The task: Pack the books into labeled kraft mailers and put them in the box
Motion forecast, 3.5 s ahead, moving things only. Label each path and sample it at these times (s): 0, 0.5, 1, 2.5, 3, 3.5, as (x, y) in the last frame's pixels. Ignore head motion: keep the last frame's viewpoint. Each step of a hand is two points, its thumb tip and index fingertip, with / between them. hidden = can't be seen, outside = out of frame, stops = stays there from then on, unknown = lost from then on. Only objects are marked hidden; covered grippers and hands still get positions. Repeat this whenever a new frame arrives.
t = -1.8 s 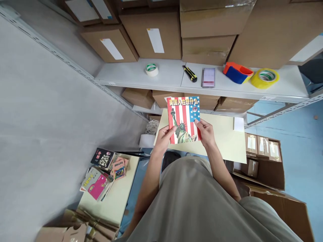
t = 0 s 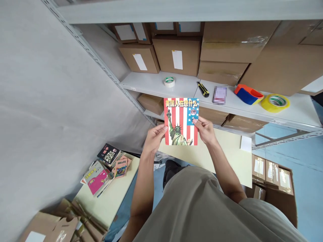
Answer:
American flag cover book: (181, 122) (177, 122) (183, 124) (176, 122) (175, 131) (182, 123)
left hand: (168, 125)/(170, 123) (178, 127)/(177, 124) (170, 127)/(170, 124) (163, 121)/(164, 127) (163, 128)/(162, 124) (180, 132)/(173, 123)
right hand: (193, 119)/(188, 116) (187, 123)/(189, 115) (194, 123)/(189, 122) (188, 123)/(191, 133) (187, 127)/(182, 125) (187, 125)/(182, 120)

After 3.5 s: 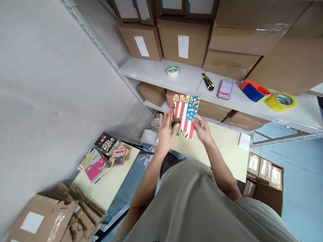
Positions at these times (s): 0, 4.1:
left hand: (181, 125)/(175, 115) (165, 144)/(164, 145)
right hand: (190, 118)/(184, 113) (164, 134)/(165, 135)

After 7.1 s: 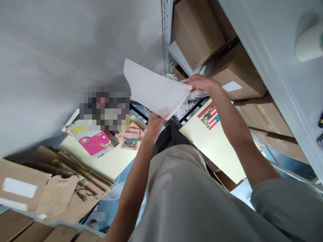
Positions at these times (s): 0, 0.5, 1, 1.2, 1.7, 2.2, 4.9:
American flag cover book: (209, 116) (209, 116) (209, 116) (209, 116) (209, 116) hidden (250, 146)
white translucent foam wrap sheet: (155, 89) (178, 88) (220, 124) (219, 131) (219, 136) (245, 137) hidden
left hand: (170, 116)/(169, 110) (177, 96)/(179, 96) (228, 143)/(225, 138) (222, 147)/(229, 139) (212, 143)/(218, 133) (216, 140)/(219, 125) (251, 137)/(242, 132)
right hand: (178, 84)/(181, 86) (196, 96)/(197, 99) (277, 140)/(251, 132) (269, 156)/(248, 145) (234, 147)/(234, 149) (277, 149)/(270, 146) unknown

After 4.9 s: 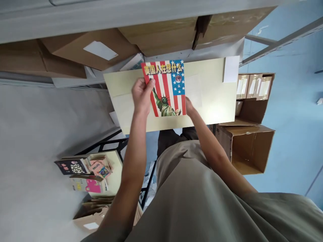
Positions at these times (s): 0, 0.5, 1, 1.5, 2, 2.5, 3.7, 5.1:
American flag cover book: (166, 89) (176, 95) (174, 95) (172, 92) (174, 94) (175, 93) (156, 99) (150, 105)
white translucent foam wrap sheet: hidden (153, 107) (151, 106) (153, 105) (155, 104) (154, 104) (150, 103) (144, 106)
left hand: (155, 78)/(152, 80) (170, 85)/(167, 90) (168, 85)/(165, 90) (175, 98)/(169, 94) (177, 97)/(167, 93) (191, 106)/(179, 101) (158, 115)/(162, 122) (142, 108)/(142, 93)

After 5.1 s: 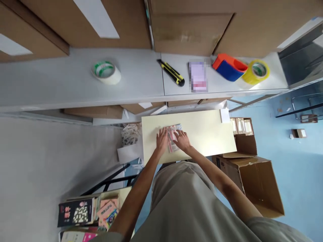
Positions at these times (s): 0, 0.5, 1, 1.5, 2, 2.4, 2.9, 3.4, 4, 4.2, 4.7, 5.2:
yellow and black utility knife: (172, 73) (167, 70) (169, 80) (187, 135) (168, 134) (167, 134) (168, 133) (168, 134) (169, 137) (169, 139) (170, 144) (174, 156)
left hand: (168, 140)/(169, 129) (175, 88)/(170, 68) (163, 127)/(163, 117) (173, 138)/(169, 131) (166, 137)/(164, 128) stops
right hand: (174, 140)/(171, 134) (167, 75)/(169, 69) (168, 91)/(169, 84) (182, 138)/(184, 131) (165, 137)/(167, 128) (163, 137)/(166, 128) (165, 136)/(167, 127) (165, 136)/(167, 129) (166, 140)/(169, 132) (168, 141)/(169, 134) (171, 148)/(170, 139) (177, 161)/(174, 153)

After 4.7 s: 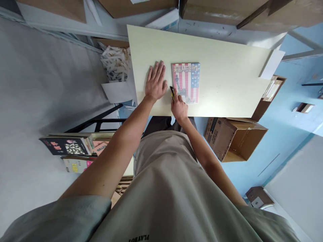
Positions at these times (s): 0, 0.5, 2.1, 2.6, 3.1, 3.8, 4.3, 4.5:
American flag cover book: (186, 83) (186, 83) (187, 85) (186, 83) (199, 86) (270, 75) (249, 66) (242, 63)
white translucent foam wrap sheet: (184, 83) (184, 83) (189, 86) (189, 84) (202, 87) (291, 79) (261, 68) (253, 65)
yellow and black utility knife: (173, 94) (175, 110) hidden hidden hidden hidden hidden hidden
left hand: (169, 81)/(168, 65) (170, 81)/(169, 65) (174, 87)/(175, 83) (182, 93)/(180, 88) (196, 94)/(194, 88) (290, 75)/(241, 85) unknown
right hand: (174, 99)/(174, 87) (179, 117)/(176, 106) (199, 60)/(196, 52) (199, 84)/(197, 83) (202, 87)/(205, 89) (319, 89)/(280, 81) (279, 77)/(262, 63) (253, 84)/(236, 77)

